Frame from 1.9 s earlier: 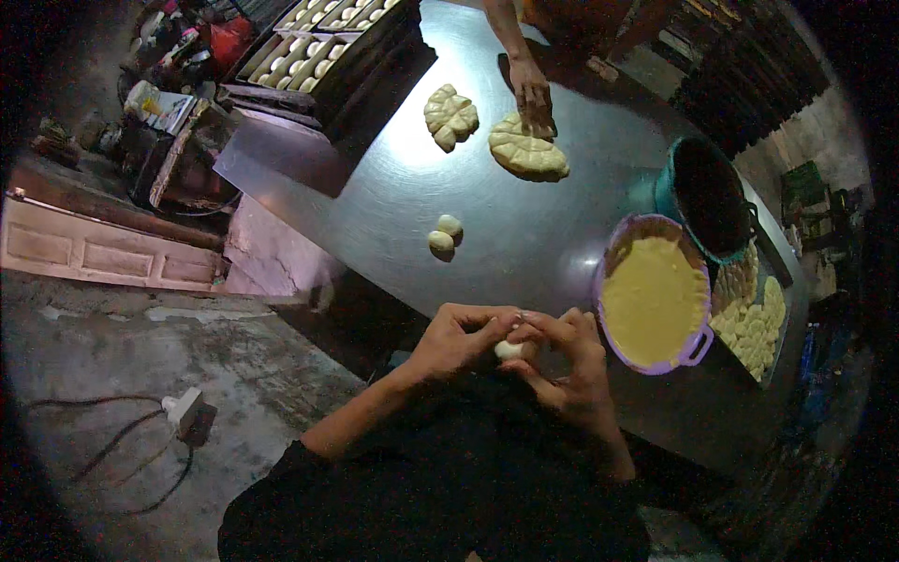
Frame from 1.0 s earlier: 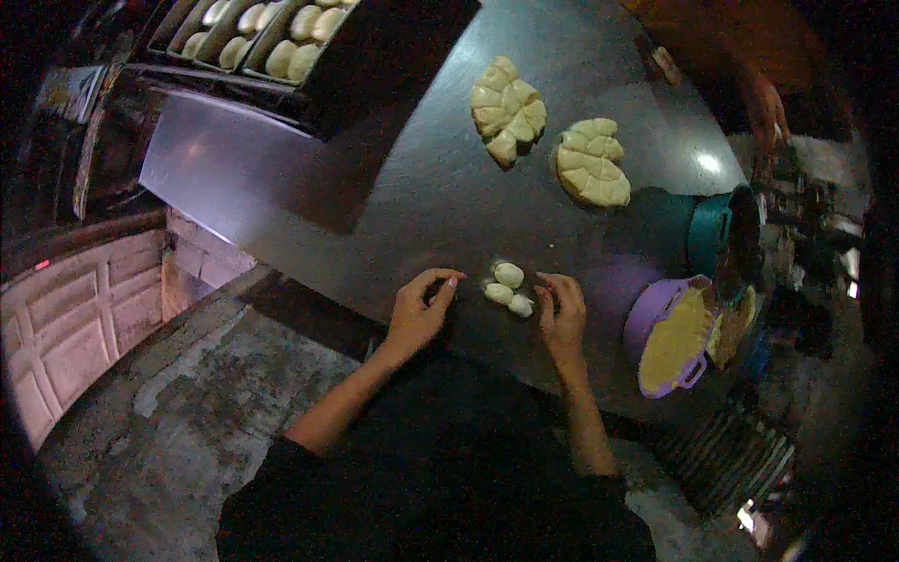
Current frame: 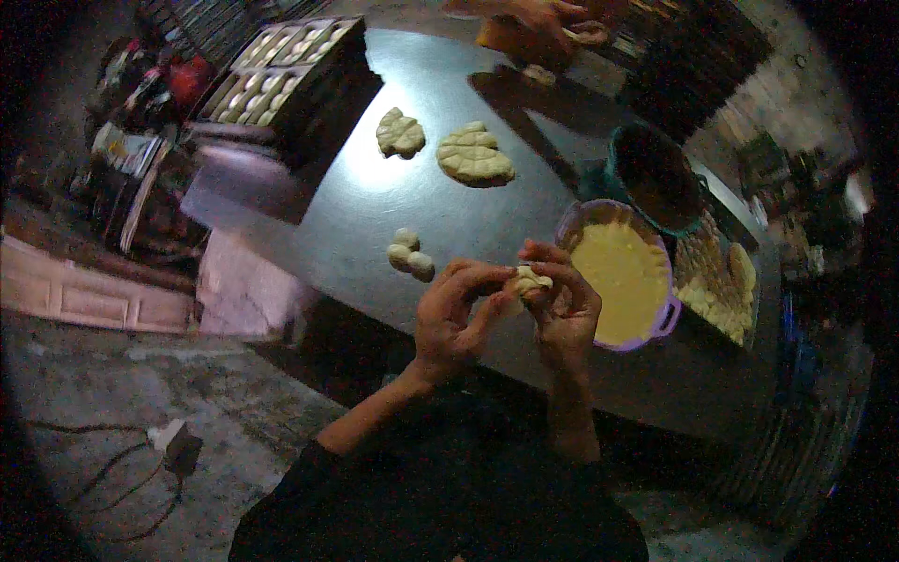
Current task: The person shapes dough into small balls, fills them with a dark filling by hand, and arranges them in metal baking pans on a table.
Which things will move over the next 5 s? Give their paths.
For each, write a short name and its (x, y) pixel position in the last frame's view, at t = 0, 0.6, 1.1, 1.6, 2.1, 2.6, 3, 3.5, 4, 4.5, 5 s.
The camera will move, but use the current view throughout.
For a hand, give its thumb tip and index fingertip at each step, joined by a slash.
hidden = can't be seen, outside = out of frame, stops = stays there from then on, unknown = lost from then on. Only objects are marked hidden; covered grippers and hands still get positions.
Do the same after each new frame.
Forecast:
small dough ball: (531, 284) (520, 311) (574, 288) (491, 201) (473, 226) (546, 354) (542, 365) (440, 294) (432, 253) stops
small dough ball: hidden hidden hidden hidden hidden hidden hidden hidden hidden (394, 129) (426, 242)
left hand: (500, 295)/(505, 271) (519, 335)/(526, 296) (518, 294)/(530, 275) (465, 188)/(484, 204) (473, 236)/(484, 219) (545, 340)/(552, 329) (543, 337)/(553, 336) (434, 290)/(438, 289) (383, 234)/(390, 227) (342, 250)/(347, 242) (400, 259)/(401, 241)
right hand: (521, 292)/(538, 251) (544, 325)/(555, 279) (578, 299)/(583, 286) (516, 212)/(528, 204) (480, 260)/(486, 236) (554, 362)/(556, 355) (529, 405)/(545, 345) (427, 309)/(441, 281) (444, 256)/(444, 246) (396, 135)/(388, 128) (456, 229)/(441, 223)

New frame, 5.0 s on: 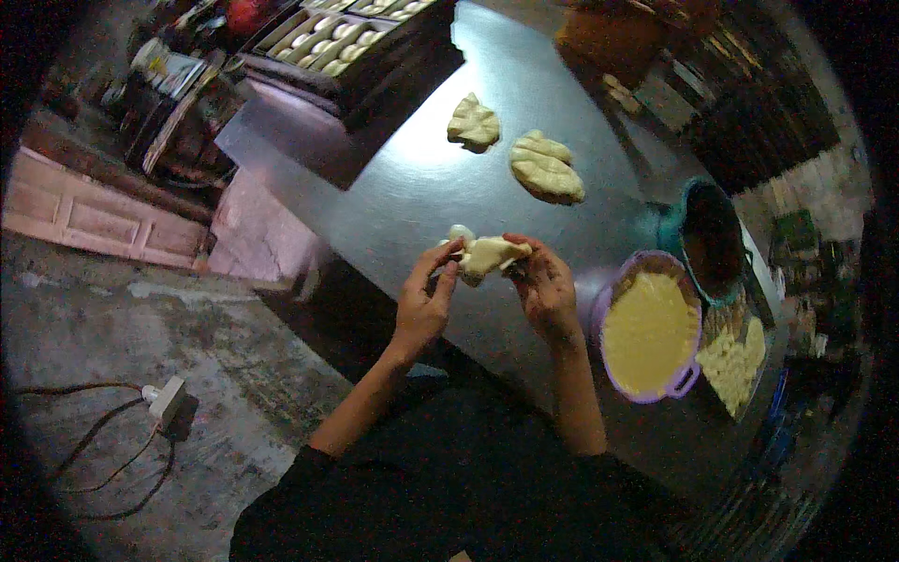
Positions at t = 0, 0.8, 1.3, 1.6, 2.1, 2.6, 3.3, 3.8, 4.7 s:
small dough ball: (489, 256) (574, 352) (603, 337) (595, 314) (532, 231) (557, 355) (551, 407) (482, 318) (492, 278)
left hand: (457, 266)/(462, 246) (560, 381)/(584, 335) (559, 320)/(569, 302) (574, 291)/(579, 300) (526, 245)/(532, 217) (555, 330)/(560, 332) (558, 383)/(558, 368) (477, 301)/(479, 291) (358, 218)/(364, 215)
right hand: (527, 253)/(509, 239) (591, 374)/(618, 319) (603, 347)/(611, 332) (613, 311)/(620, 299) (542, 265)/(543, 223) (566, 377)/(570, 358) (551, 429)/(572, 395) (472, 322)/(492, 301) (462, 123)/(456, 114)

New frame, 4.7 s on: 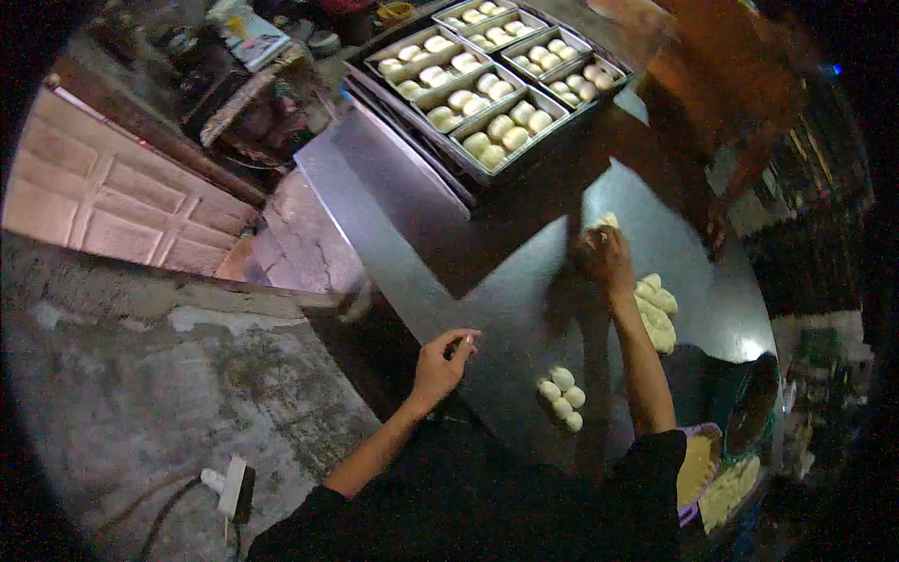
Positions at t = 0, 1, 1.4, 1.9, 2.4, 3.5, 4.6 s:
small dough ball: (601, 236) (633, 438) (629, 513) (645, 478) (630, 400) outside hidden
left hand: (468, 338)/(474, 333) outside (609, 532)/(643, 482) (634, 462)/(634, 459) (625, 417)/(632, 394) (609, 558)/(610, 544) (543, 387)/(572, 370)
right hand: (592, 245)/(589, 234) outside/(647, 522) (639, 521)/(657, 501) (658, 483)/(670, 467) (627, 427)/(643, 402) outside (565, 410)/(584, 382)

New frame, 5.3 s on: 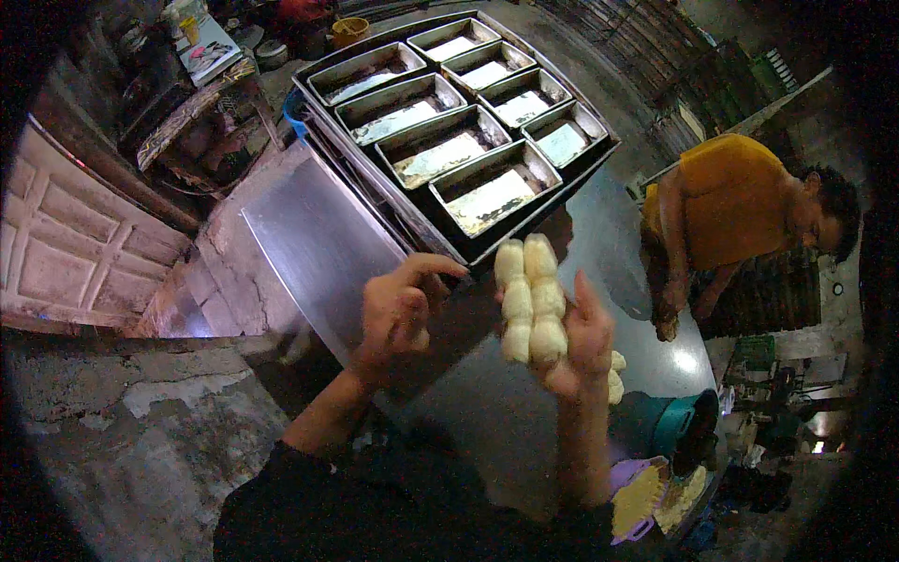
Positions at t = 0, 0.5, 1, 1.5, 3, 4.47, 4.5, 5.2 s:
small dough ball: (539, 257) (453, 191) hidden hidden hidden hidden hidden hidden
small dough ball: (510, 263) (465, 208) hidden hidden hidden hidden hidden hidden
small dough ball: (517, 301) (490, 201) hidden hidden hidden hidden hidden hidden
small dough ball: (546, 296) (479, 184) hidden hidden hidden hidden hidden hidden
small dough ball: (517, 341) (513, 191) hidden hidden hidden hidden hidden hidden
small dough ball: (548, 340) (503, 174) hidden hidden hidden hidden hidden hidden
small dough ball: hidden hidden hidden hidden hidden (652, 487) (658, 476) (673, 464)
left hand: (413, 281)/(454, 272) (410, 223)/(416, 210) (504, 235)/(506, 205) (479, 239)/(480, 219) (587, 400)/(600, 391) (640, 504)/(649, 470) (640, 495)/(647, 462) (633, 457)/(635, 450)
right hand: (586, 269)/(524, 259) (540, 183)/(541, 169) (536, 172)/(536, 154) (497, 195)/(500, 179) (616, 397)/(619, 398) (663, 494)/(669, 473) (666, 481)/(672, 464) (689, 466)/(683, 453)

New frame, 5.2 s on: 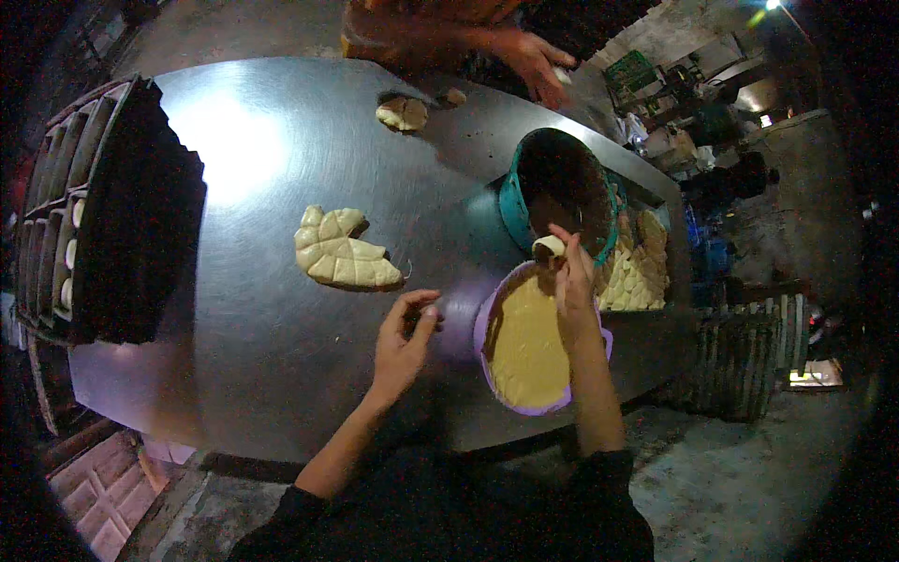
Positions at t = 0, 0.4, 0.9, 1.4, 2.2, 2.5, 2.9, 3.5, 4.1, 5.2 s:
large scored dough slab: (341, 253) (341, 253) (341, 253) (341, 253) (341, 253) (341, 253) (341, 253) (339, 274) (334, 258) (334, 258)
small dough ball: (549, 250) (499, 384) (534, 471) (514, 522) (390, 467) (337, 408) (307, 390) stops
small dough ball: hidden hidden hidden hidden hidden hidden hidden (402, 364) (539, 469) (446, 298)
left hand: (432, 310)/(434, 295) (456, 375)/(483, 377) (537, 495)/(536, 458) (520, 515)/(518, 498) (384, 462)/(403, 450) (318, 398)/(321, 384) (249, 378)/(250, 368) (345, 426)/(343, 413) (521, 465)/(524, 444) (474, 337)/(423, 257)
right hand: (573, 239)/(553, 227) (526, 397)/(520, 355) (542, 494)/(550, 477) (534, 536)/(537, 542) (396, 496)/(364, 483) (329, 416)/(334, 389) (384, 312)/(396, 301) (400, 371)/(412, 369) (537, 481)/(546, 456) (496, 309)/(489, 250)

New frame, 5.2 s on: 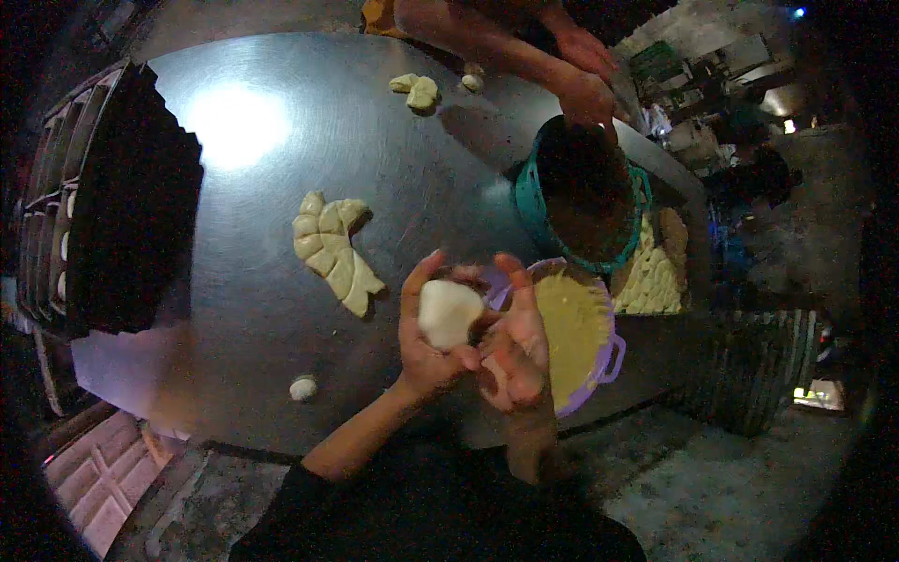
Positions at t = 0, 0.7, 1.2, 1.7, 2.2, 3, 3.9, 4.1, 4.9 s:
small dough ball: (449, 313) (577, 241) (556, 431) (555, 509) (496, 550) (322, 452) (307, 391) stops
small dough piece: hidden hidden hidden hidden hidden hidden (381, 284) (375, 305) (559, 477)
left hand: (478, 359)/(427, 260) (488, 339)/(485, 305) (518, 416)/(541, 407) (557, 522)/(561, 491) (493, 535)/(493, 517) (314, 435)/(333, 420) (278, 345)/(274, 316) (341, 326)/(352, 285) (538, 491)/(545, 475)
right hand: (505, 332)/(503, 256) (601, 220)/(577, 213) (585, 455)/(586, 424) (555, 516)/(562, 514) (512, 558)/(514, 560) (326, 466)/(309, 433) (366, 280)/(388, 273) (365, 297)/(376, 295) (552, 479)/(561, 457)

